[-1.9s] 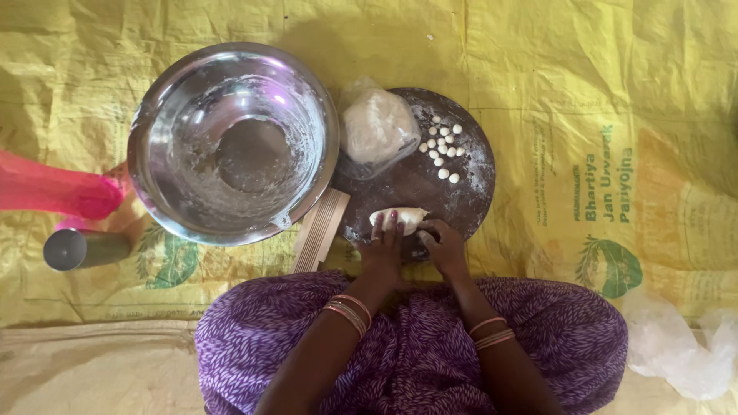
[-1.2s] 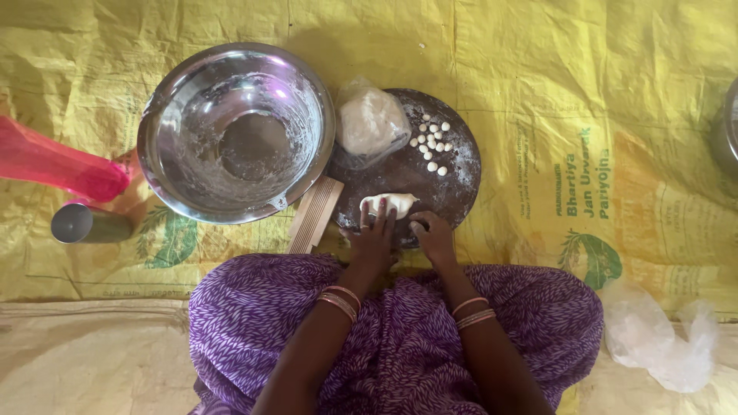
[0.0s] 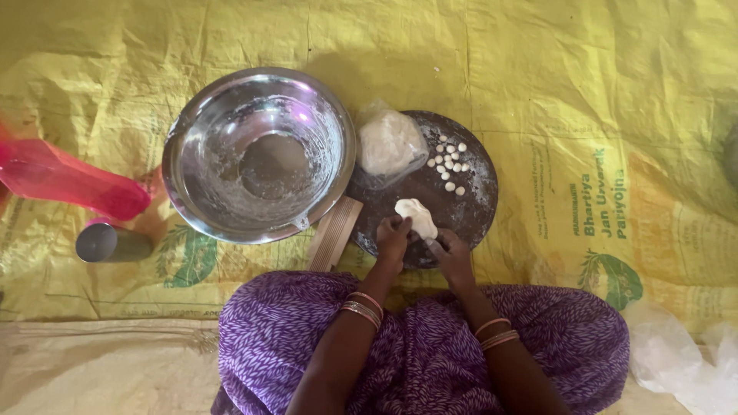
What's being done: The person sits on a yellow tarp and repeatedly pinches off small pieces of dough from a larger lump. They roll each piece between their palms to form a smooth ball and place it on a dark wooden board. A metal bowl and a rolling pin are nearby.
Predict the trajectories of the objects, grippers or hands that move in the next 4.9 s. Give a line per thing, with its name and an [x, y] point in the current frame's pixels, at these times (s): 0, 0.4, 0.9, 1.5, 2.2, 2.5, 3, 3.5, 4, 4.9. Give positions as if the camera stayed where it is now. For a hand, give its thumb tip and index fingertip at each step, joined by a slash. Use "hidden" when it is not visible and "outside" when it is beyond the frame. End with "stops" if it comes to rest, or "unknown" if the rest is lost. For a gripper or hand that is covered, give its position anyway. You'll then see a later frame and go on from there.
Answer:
lump of white dough: [416, 217] [417, 209] [415, 208] [408, 212] [398, 209] [403, 209] [404, 209] [409, 208] [392, 197] [391, 197]
small dough ball: hidden hidden hidden hidden hidden [426, 223] hidden hidden hidden [446, 225]
left hand: [410, 218]/[405, 218] [413, 212]/[406, 211] [403, 215]/[400, 209] [427, 221]/[437, 225] [414, 214]/[421, 221] [420, 218]/[423, 218] [426, 223]/[426, 223] [425, 224]/[424, 224] [401, 208]/[407, 207] [389, 209]/[388, 187]
right hand: [429, 239]/[427, 232] [431, 232]/[439, 214] [433, 230]/[426, 228] [432, 229]/[423, 233] [433, 227]/[420, 230] [438, 225]/[427, 221] [432, 228]/[425, 233] [428, 229]/[421, 230] [421, 239]/[415, 234] [451, 224]/[447, 219]

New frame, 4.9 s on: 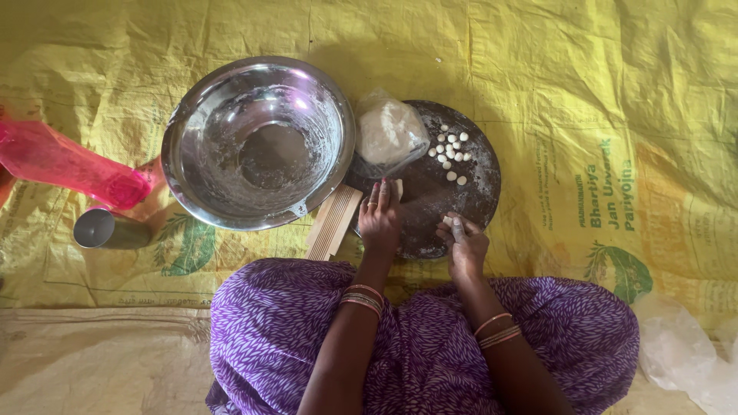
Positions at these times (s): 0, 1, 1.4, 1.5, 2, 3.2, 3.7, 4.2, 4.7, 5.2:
left hand: [391, 203]/[390, 181] [392, 217]/[387, 182] [392, 215]/[388, 184] [391, 215]/[387, 184] [398, 219]/[388, 186] [404, 223]/[430, 217] [380, 243]/[410, 198] [359, 260]/[406, 203] [360, 222]/[402, 191] [350, 221]/[395, 201]
right hand: [454, 219]/[450, 214] [448, 219]/[437, 215] [443, 219]/[438, 220] [447, 216]/[439, 223] [436, 224]/[438, 220] [396, 244]/[388, 209] [386, 255]/[377, 198] [368, 286]/[356, 236] [375, 254]/[376, 212] [381, 231]/[376, 205]

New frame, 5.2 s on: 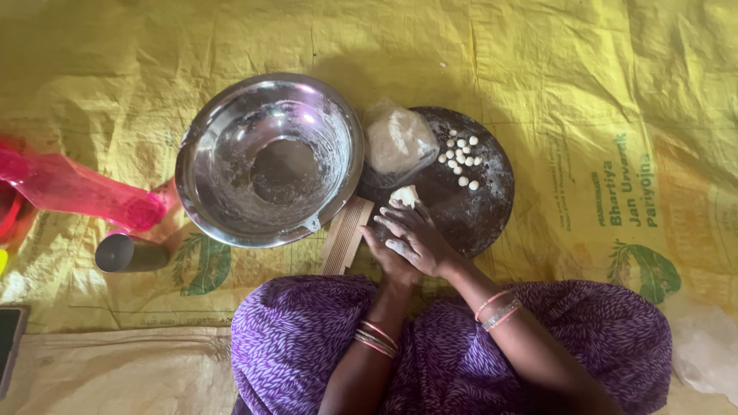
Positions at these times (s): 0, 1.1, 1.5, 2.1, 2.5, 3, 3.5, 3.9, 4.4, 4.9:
small dough ball: hidden [475, 191] [471, 175] [479, 175] stops
small dough ball: hidden hidden hidden hidden hidden [436, 232] hidden hidden hidden [464, 208]
left hand: [356, 230]/[400, 207] [425, 218]/[436, 218] [418, 212]/[437, 220] [444, 229]/[442, 212] [443, 233]/[445, 225] [411, 215]/[424, 222] [374, 211]/[429, 201] [360, 242]/[390, 198] [339, 232]/[371, 211] [400, 216]/[402, 207]
right hand: [387, 239]/[380, 213] [474, 189]/[473, 187] [468, 173]/[470, 168] [453, 221]/[448, 213] [448, 233]/[443, 220] [443, 232]/[445, 219] [423, 250]/[421, 244] [368, 298]/[357, 239] [391, 251]/[381, 227] [474, 219]/[470, 214]

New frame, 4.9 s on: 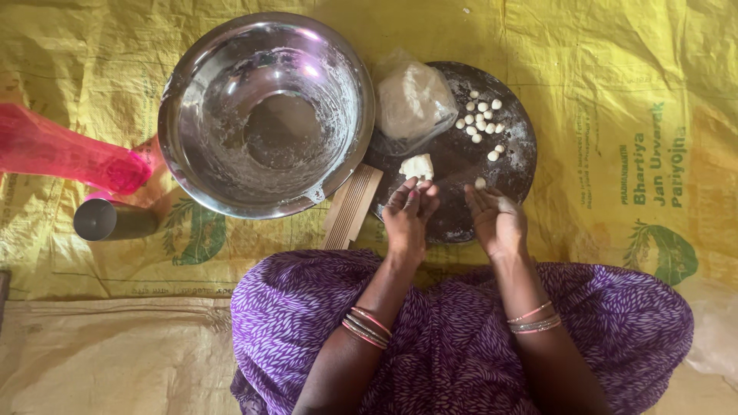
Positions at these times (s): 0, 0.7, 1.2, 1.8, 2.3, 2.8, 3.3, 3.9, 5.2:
lump of white dough: [416, 168] [416, 168] [434, 191] [448, 229] [467, 215] [432, 187] [429, 186] [427, 193] [443, 203]
small dough ball: [480, 183] [497, 138] stops
small dough ball: hidden hidden hidden hidden [485, 210] [535, 193] [506, 196] [477, 207] [498, 245]
left hand: [414, 191]/[416, 181] [428, 202]/[425, 197] [420, 191]/[412, 197] [450, 204]/[440, 213] [465, 225]/[448, 201] [434, 196]/[417, 192] [432, 211]/[416, 180] [430, 224]/[422, 187] [429, 255]/[422, 253]
right hand: [491, 197]/[488, 192] [448, 210]/[449, 201] [477, 215]/[480, 208] [452, 218]/[455, 209] [476, 212]/[481, 206] [528, 197]/[533, 188] [522, 193]/[506, 199] [477, 203]/[482, 189] [509, 242]/[508, 234]

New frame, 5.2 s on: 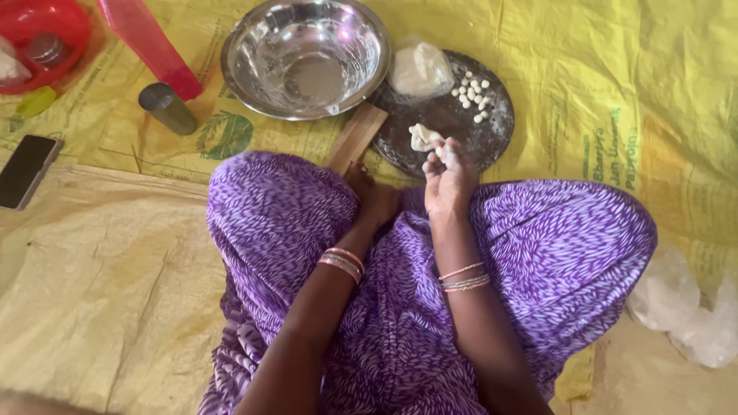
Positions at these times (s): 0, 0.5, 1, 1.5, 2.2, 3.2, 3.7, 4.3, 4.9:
small dough ball: [441, 151] [469, 155] [526, 175] [461, 156] [465, 169] hidden hidden hidden hidden
left hand: [395, 196]/[390, 197] [393, 172]/[391, 175] [386, 210]/[382, 213] [385, 215]/[381, 217] [387, 221]/[383, 222] [403, 145]/[434, 156] [378, 159]/[397, 135] [377, 138]/[420, 160] [382, 141]/[417, 155]
right hand: [449, 148]/[449, 143] [475, 166]/[480, 148] [524, 196]/[532, 177] [462, 161]/[469, 149] [485, 165]/[469, 168] [420, 170]/[425, 150] [422, 172]/[409, 148] [388, 166]/[395, 143] [397, 174]/[410, 145]

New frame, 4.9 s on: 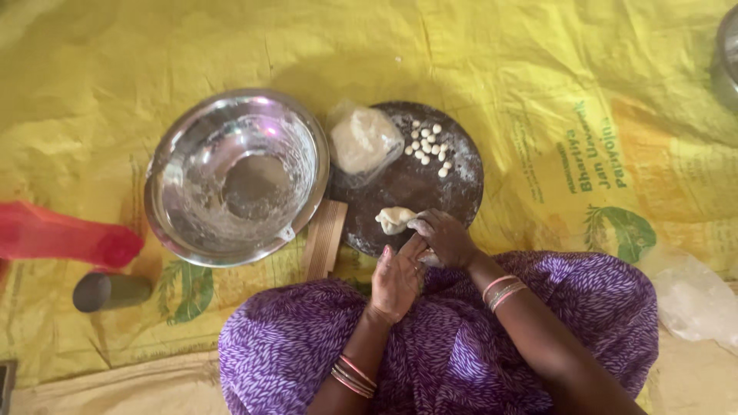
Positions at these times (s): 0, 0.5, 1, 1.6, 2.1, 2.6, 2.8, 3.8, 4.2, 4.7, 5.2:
small dough ball: hidden hidden hidden hidden hidden hidden hidden [378, 242] [403, 211] [425, 193] [415, 168]
left hand: [384, 246]/[422, 232] [372, 260]/[420, 235] [365, 276]/[413, 234] [372, 314]/[393, 256] [342, 241]/[379, 209] [364, 226]/[400, 204] [403, 234]/[421, 220] [323, 238]/[358, 206] [314, 240]/[345, 207] [315, 236]/[345, 204] [381, 227]/[393, 226]
right hand: [409, 261]/[410, 222] [407, 276]/[400, 235] [399, 362]/[369, 306] [394, 346]/[362, 285] [383, 255]/[374, 232] [387, 245]/[373, 225] [399, 213]/[397, 197] [372, 234]/[364, 215] [403, 206]/[395, 211] [438, 195]/[429, 191] [403, 215]/[406, 199]

